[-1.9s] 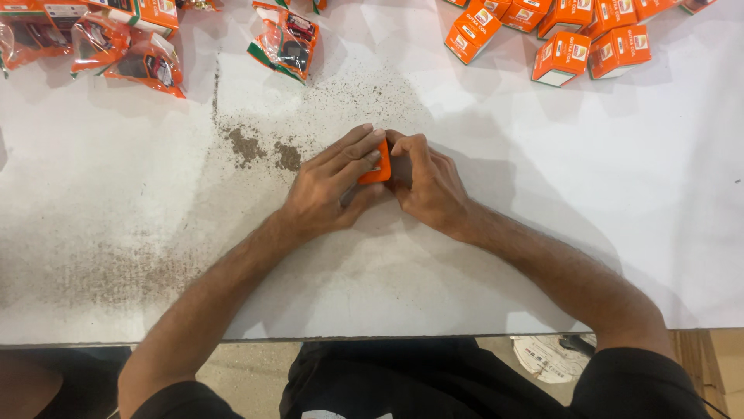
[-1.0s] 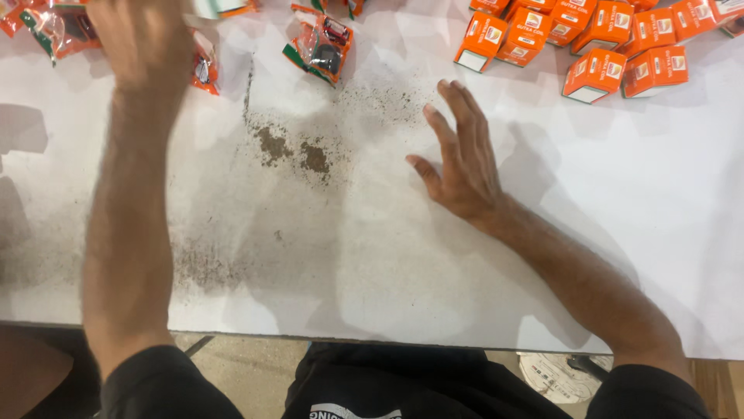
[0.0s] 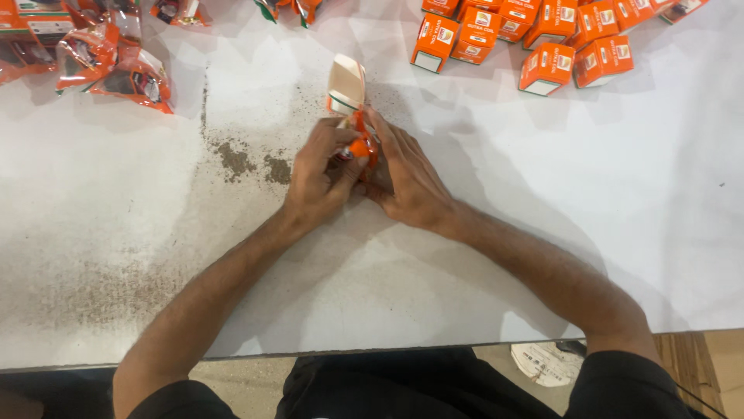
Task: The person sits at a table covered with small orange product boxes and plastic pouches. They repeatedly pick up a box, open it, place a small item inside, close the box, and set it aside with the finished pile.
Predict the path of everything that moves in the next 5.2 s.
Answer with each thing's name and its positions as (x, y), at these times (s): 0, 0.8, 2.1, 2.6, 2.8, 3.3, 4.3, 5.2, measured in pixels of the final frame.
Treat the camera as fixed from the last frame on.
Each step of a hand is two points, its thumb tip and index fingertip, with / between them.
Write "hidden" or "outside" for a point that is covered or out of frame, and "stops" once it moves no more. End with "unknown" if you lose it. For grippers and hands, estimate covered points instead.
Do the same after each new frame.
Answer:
small orange box: (345, 88) (350, 68) (359, 173) (350, 175) (351, 180) (355, 194) (422, 52) (422, 52)
orange and clear plastic pouch: (359, 142) (335, 96) (364, 170) (347, 177) hidden hidden hidden hidden
orange and clear plastic pouch: (137, 79) (137, 79) (137, 79) (137, 79) (137, 79) (137, 79) (137, 79) (350, 181)
left hand: (357, 153)/(352, 135) (332, 99)/(330, 78) (357, 169)/(338, 140) (342, 184)/(345, 173) (341, 171)/(347, 172) (359, 214)/(356, 189) (215, 36)/(204, 21) (328, 185)/(335, 183)
right hand: (360, 193)/(375, 107) (345, 120)/(344, 45) (371, 202)/(364, 153) (361, 209)/(350, 166) (358, 208)/(357, 173) (364, 206)/(376, 176) (355, 169)/(371, 101) (361, 185)/(358, 144)

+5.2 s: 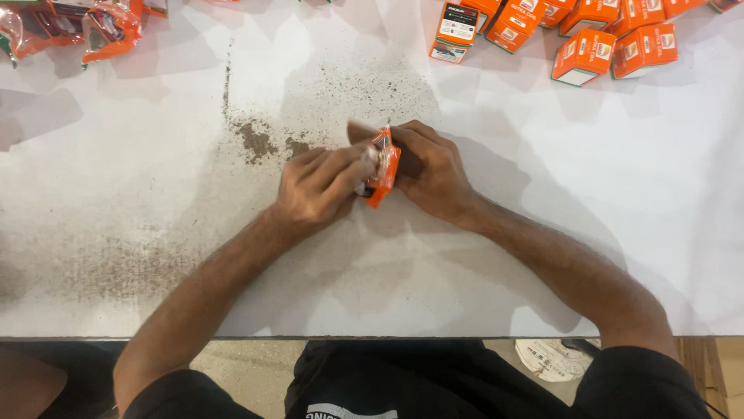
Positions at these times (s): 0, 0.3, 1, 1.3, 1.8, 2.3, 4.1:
small orange box: (378, 149) (389, 152) (378, 148) (369, 148) (372, 154) (377, 158) (428, 49)
orange and clear plastic pouch: (379, 168) (377, 153) (372, 146) (368, 145) hidden hidden hidden
left hand: (351, 171)/(359, 169) (353, 157)/(361, 135) (364, 156)/(366, 136) (357, 143)/(359, 134) (363, 148)/(368, 139) (369, 177)/(370, 156) unknown
right hand: (383, 172)/(383, 130) (380, 179)/(381, 133) (375, 176)/(396, 118) (379, 175)/(380, 133) (377, 178)/(372, 149) (384, 177)/(398, 146) (369, 156)/(381, 99)

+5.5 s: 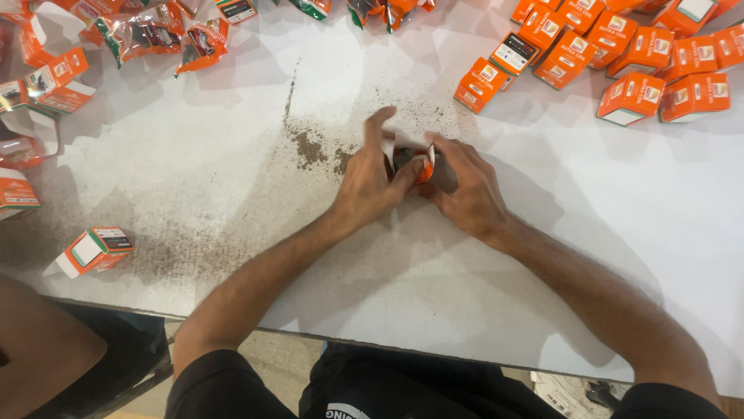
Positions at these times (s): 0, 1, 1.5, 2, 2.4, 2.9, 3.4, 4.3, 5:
small orange box: (412, 161) (411, 172) (416, 172) (473, 105) stops
small orange box: hidden hidden hidden (276, 12) (407, 165) (410, 167) (411, 167) (406, 167) (413, 169)
orange and clear plastic pouch: (203, 45) (203, 45) (203, 45) (203, 45) (203, 45) (345, 142) (421, 165) (413, 171) hidden
left hand: (416, 159)/(402, 128) (411, 190)/(415, 166) (417, 205)/(422, 174) (270, 23)/(272, 25) (246, 36)/(221, 9) (353, 152)/(349, 131) (411, 168)/(405, 156) (401, 165)/(406, 156) (405, 196)/(400, 185)
right hand: (418, 188)/(433, 139) (424, 189)/(442, 161) (424, 188)/(410, 143) (401, 183)/(419, 123) (402, 192)/(411, 144) (404, 192)/(420, 147) (408, 192)/(418, 151) (407, 188)/(416, 166) (413, 191)/(431, 149)

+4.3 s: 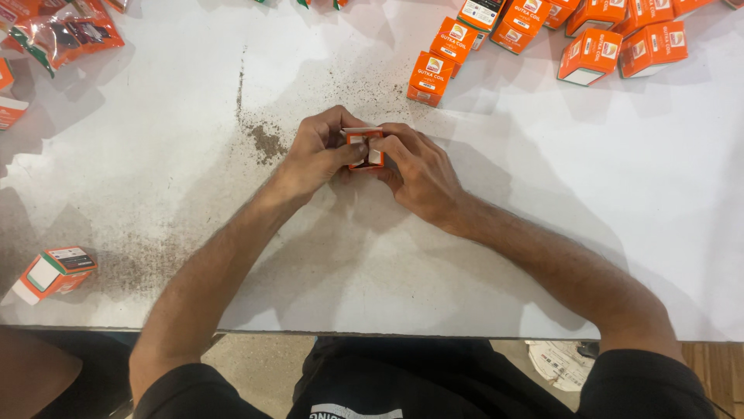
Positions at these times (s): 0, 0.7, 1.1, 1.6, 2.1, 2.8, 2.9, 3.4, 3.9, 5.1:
small orange box: (452, 41) (452, 41) (466, 21) (525, 19) stops
small orange box: (429, 78) (429, 78) (446, 53) (487, 45) stops
small orange box: (364, 149) (371, 150) (414, 82) (448, 42) stops
small orange box: (55, 272) (55, 272) (55, 272) (337, 184) (380, 139) (379, 158) (376, 147) (365, 154) (361, 156) (383, 143)
orange and clear plastic pouch: hidden hidden hidden hidden hidden (381, 157) (384, 152) (368, 155) (362, 161) hidden
left hand: (363, 147)/(368, 137) (371, 179)/(364, 168) (178, 208)/(122, 175) (302, 164)/(315, 153) unknown
right hand: (371, 170)/(377, 147) (380, 173)/(390, 127) (419, 107)/(432, 67) (354, 197)/(338, 140) (378, 163)/(383, 108) (376, 179)/(376, 132) (374, 184)/(379, 131) (377, 187)/(385, 134) (374, 182)/(362, 148) (399, 156)/(392, 103)

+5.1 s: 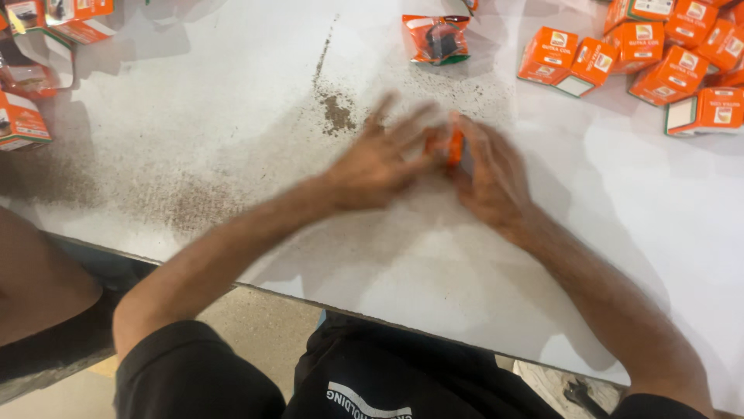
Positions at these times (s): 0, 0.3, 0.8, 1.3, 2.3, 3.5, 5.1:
small orange box: (449, 144) (589, 62) stops
small orange box: (79, 14) (56, 12) (445, 158) (437, 162) (424, 157) (434, 161) (618, 90)
small orange box: hidden hidden hidden hidden (213, 20) (213, 20) (457, 130)
orange and clear plastic pouch: (436, 38) (436, 38) (442, 41) (423, 125) (427, 157) hidden hidden
left hand: (410, 155)/(416, 146) (129, 15)/outside (428, 66)/(431, 45) (425, 133)/(417, 102) (427, 155)/(415, 127) (429, 178)/(431, 163) unknown
right hand: (459, 162)/(473, 107) (438, 142)/(483, 92) (428, 185)/(456, 129) (429, 186)/(446, 144) (426, 191)/(444, 140) (434, 184)/(458, 138) (444, 152)/(471, 105)

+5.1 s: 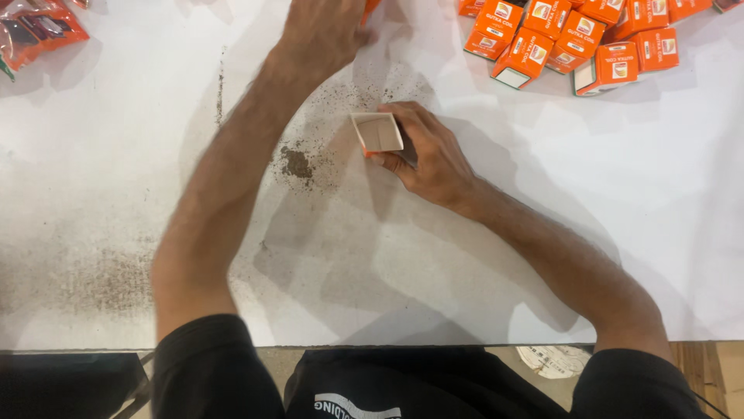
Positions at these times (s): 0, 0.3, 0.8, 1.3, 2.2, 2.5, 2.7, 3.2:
small orange box: (378, 134) (371, 148) (361, 154) (356, 154) (354, 156) (359, 153) (358, 156) (355, 159)
orange and clear plastic pouch: hidden (311, 85) (364, 157) (359, 159) (353, 156) (357, 152) (359, 152) (359, 159)
right hand: (372, 158)/(384, 108) (374, 180)/(380, 129) (372, 178)/(369, 139) (371, 184)/(366, 134) (363, 188)/(365, 140) (366, 189)/(368, 140) (366, 186)/(371, 137) (368, 187)/(373, 134)

